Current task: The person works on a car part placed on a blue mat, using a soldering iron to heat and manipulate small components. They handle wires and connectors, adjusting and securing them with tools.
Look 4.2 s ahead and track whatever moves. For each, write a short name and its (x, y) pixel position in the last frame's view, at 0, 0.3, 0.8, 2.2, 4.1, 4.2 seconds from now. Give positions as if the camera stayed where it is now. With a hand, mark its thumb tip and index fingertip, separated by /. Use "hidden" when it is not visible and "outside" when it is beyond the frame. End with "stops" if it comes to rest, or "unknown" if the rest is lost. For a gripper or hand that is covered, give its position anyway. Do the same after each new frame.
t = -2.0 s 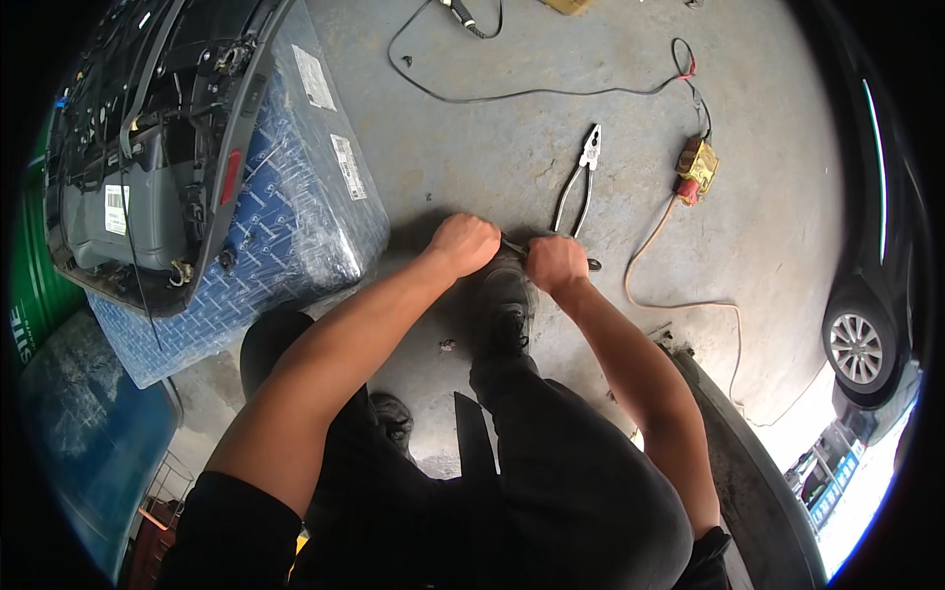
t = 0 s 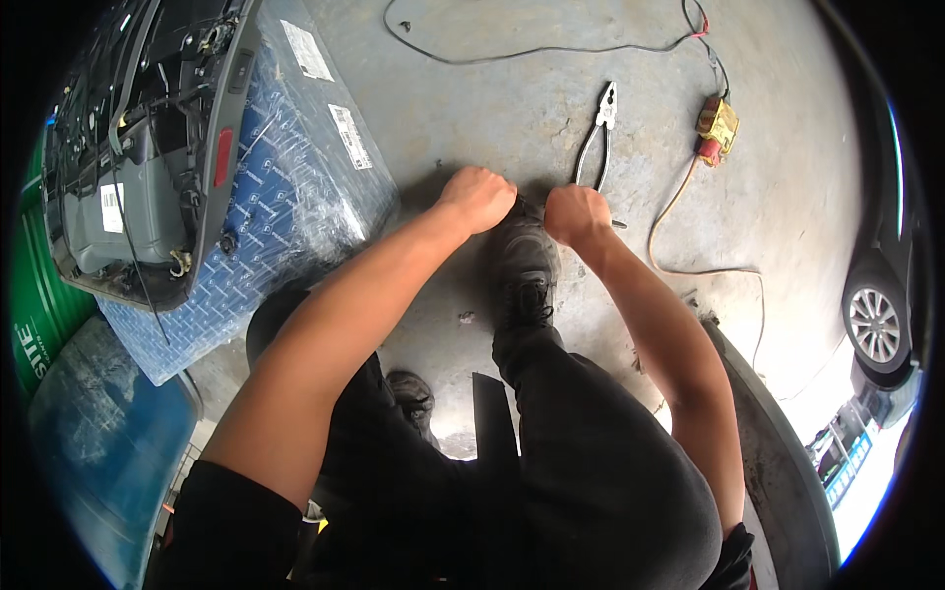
black-handled cutting tool: (573, 217) (575, 212) (577, 206) (544, 204) (536, 206) (535, 206)
left hand: (497, 198)/(494, 198) (496, 199)/(490, 199) (498, 201)/(494, 199) (526, 208)/(511, 211) (507, 186)/(517, 200) (507, 185)/(516, 200)

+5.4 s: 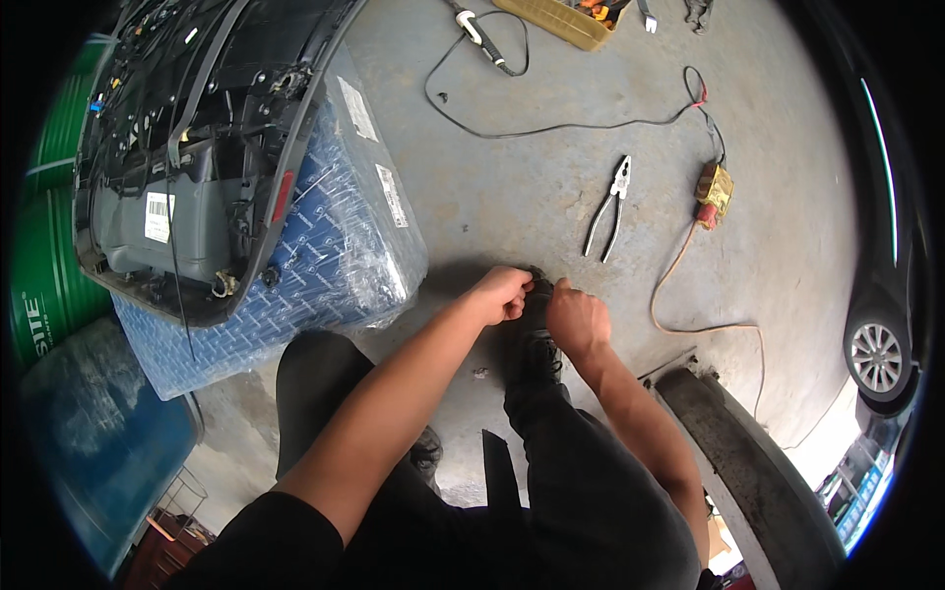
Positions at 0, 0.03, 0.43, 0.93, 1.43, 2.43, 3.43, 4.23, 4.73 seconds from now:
black-handled cutting tool: (551, 288) (550, 288) (555, 289) (554, 289) (555, 290) (593, 277) (591, 279) (593, 286) (583, 295)
small dark hose connector: (534, 276) (535, 276) (539, 274) (539, 274) (540, 273) (516, 255) (563, 276) (544, 268) (551, 275)
left hand: (532, 276)/(529, 287) (533, 276)/(529, 287) (536, 276)/(534, 290) (535, 276)/(534, 293) (537, 279)/(534, 293) (521, 257)/(501, 250) (556, 281)/(553, 271) (537, 266)/(538, 261) (546, 271)/(549, 269)
right hand: (563, 302)/(566, 300) (564, 302)/(567, 299) (568, 304)/(571, 301) (567, 306)/(570, 302) (565, 303)/(569, 302) (587, 281)/(598, 271) (561, 280)/(563, 274) (582, 285)/(584, 284) (580, 299)/(588, 301)

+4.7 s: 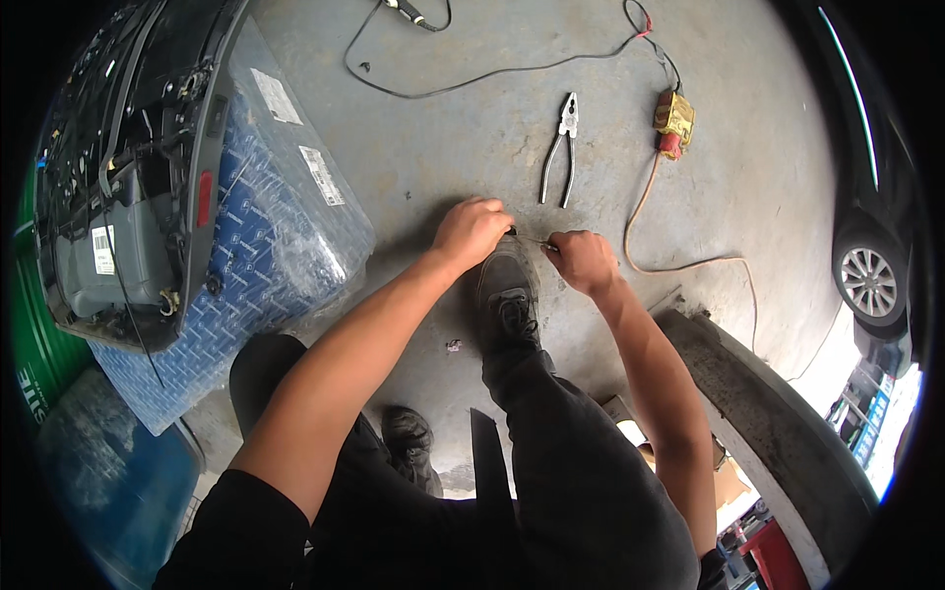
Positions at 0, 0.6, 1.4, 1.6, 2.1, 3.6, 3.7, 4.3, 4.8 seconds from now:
left hand: (504, 227)/(507, 224) (504, 232)/(499, 235) (504, 230)/(499, 232) (502, 230)/(499, 234) (502, 234)/(499, 238) (505, 235)/(496, 237) (505, 233)/(497, 236) (501, 236)/(496, 236) (489, 235)/(483, 236)

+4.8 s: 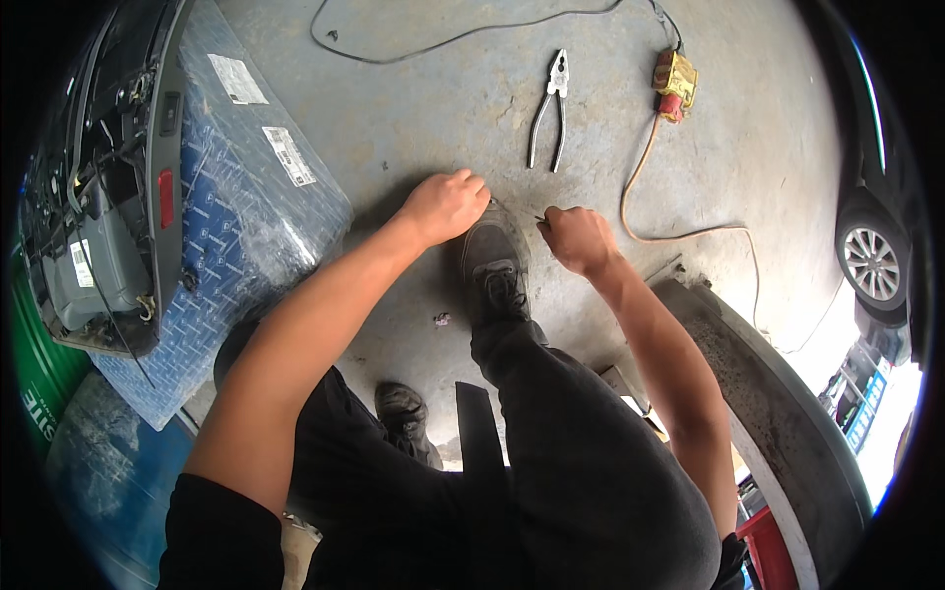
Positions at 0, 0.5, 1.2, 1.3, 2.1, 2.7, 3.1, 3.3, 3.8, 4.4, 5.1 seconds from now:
black-handled cutting tool: (543, 221) (521, 212) (520, 209) (520, 209) (551, 221) (549, 218) (546, 218) (546, 216) (546, 213) (521, 217) (517, 209)
right hand: (541, 225)/(556, 229) (524, 218)/(536, 222) (537, 218)/(536, 224) (540, 220)/(537, 224) (533, 217)/(535, 222) (529, 213)/(531, 218) (525, 211)/(529, 216) (526, 210)/(528, 216) (527, 208)/(525, 215) (535, 229)/(532, 235) (527, 215)/(530, 222)

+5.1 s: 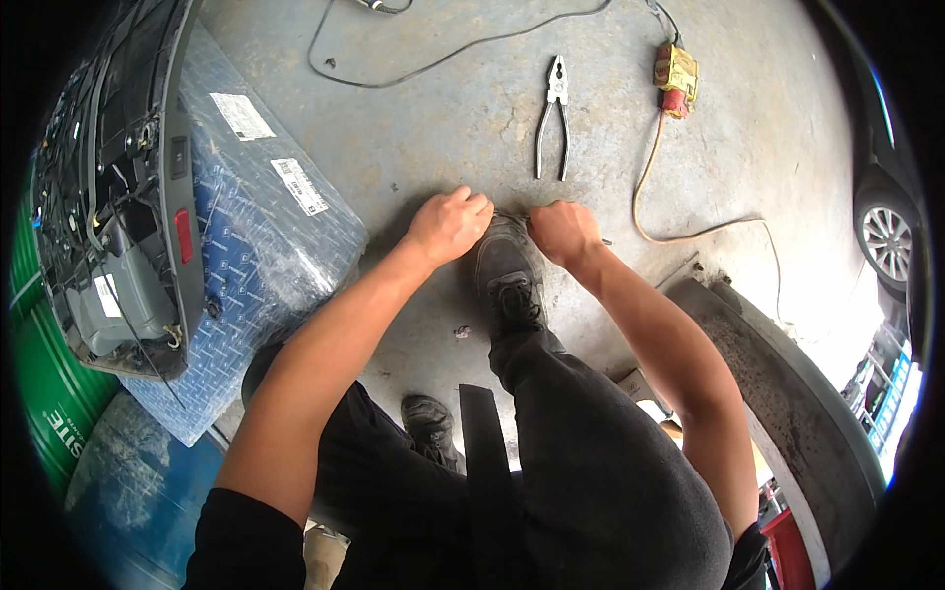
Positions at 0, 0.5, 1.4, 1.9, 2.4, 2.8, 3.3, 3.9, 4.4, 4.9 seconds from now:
black-handled cutting tool: (529, 220) (555, 226) (551, 216) (552, 220) (553, 218) (532, 211) (544, 217) (542, 225) (530, 213) (535, 213)
small dark hose connector: hidden (496, 214) hidden hidden hidden hidden (494, 174) (500, 223) (504, 215) (491, 204)
left hand: (480, 217)/(481, 212) (481, 218)/(481, 216) (482, 220)/(479, 221) (485, 222)/(479, 223) (485, 223)/(481, 223) (482, 223)/(481, 222) (482, 179)/(482, 172) (489, 225)/(489, 235) (492, 215)/(486, 218) (477, 200)/(475, 203)
right hand: (539, 226)/(542, 232) (542, 222)/(543, 231) (544, 219)/(546, 217) (544, 221)/(546, 221) (543, 217)/(546, 216) (539, 217)/(544, 214) (547, 216)/(556, 213) (517, 226)/(521, 244) (515, 217)/(524, 230) (543, 215)/(545, 211)

